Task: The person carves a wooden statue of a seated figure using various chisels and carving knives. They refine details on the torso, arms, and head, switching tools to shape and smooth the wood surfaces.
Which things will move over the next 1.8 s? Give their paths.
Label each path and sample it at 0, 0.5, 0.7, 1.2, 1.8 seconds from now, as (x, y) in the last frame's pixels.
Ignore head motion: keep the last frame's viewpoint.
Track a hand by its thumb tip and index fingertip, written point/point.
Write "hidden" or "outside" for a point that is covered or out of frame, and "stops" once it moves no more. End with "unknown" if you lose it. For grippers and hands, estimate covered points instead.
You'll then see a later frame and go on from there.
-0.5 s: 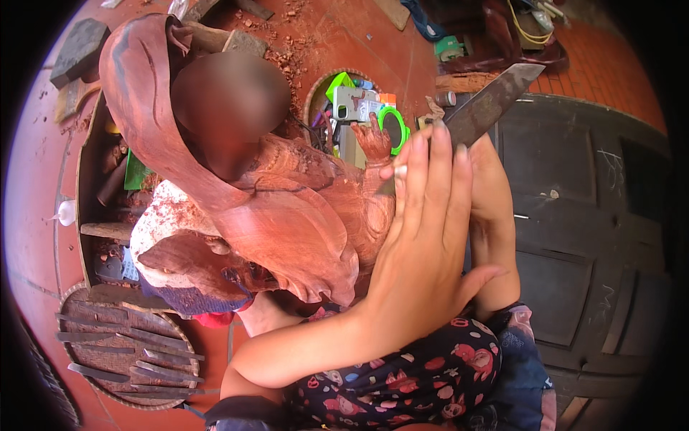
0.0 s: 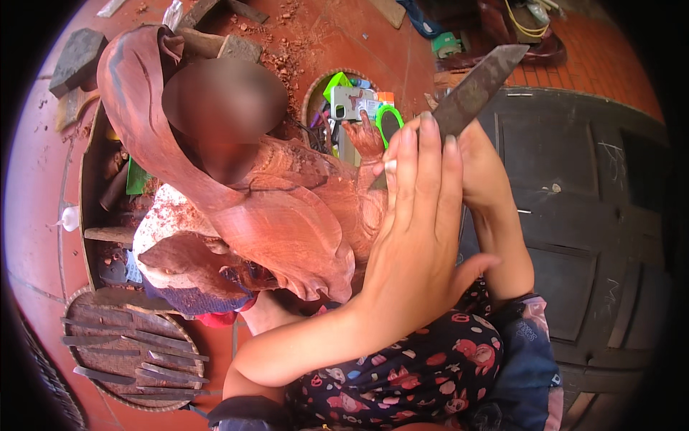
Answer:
flat steel carving knife: (458, 110) (459, 108) (462, 126) (538, 187) (593, 292)
left hand: (481, 266)/(452, 153) (490, 272)/(447, 155) (494, 270)/(448, 149) (454, 344)/(473, 289) (157, 294)/(138, 289)
right hand: (408, 162)/(403, 156) (405, 158)/(395, 132) (409, 161)/(399, 137) (505, 187)/(497, 156) (593, 278)/(591, 261)

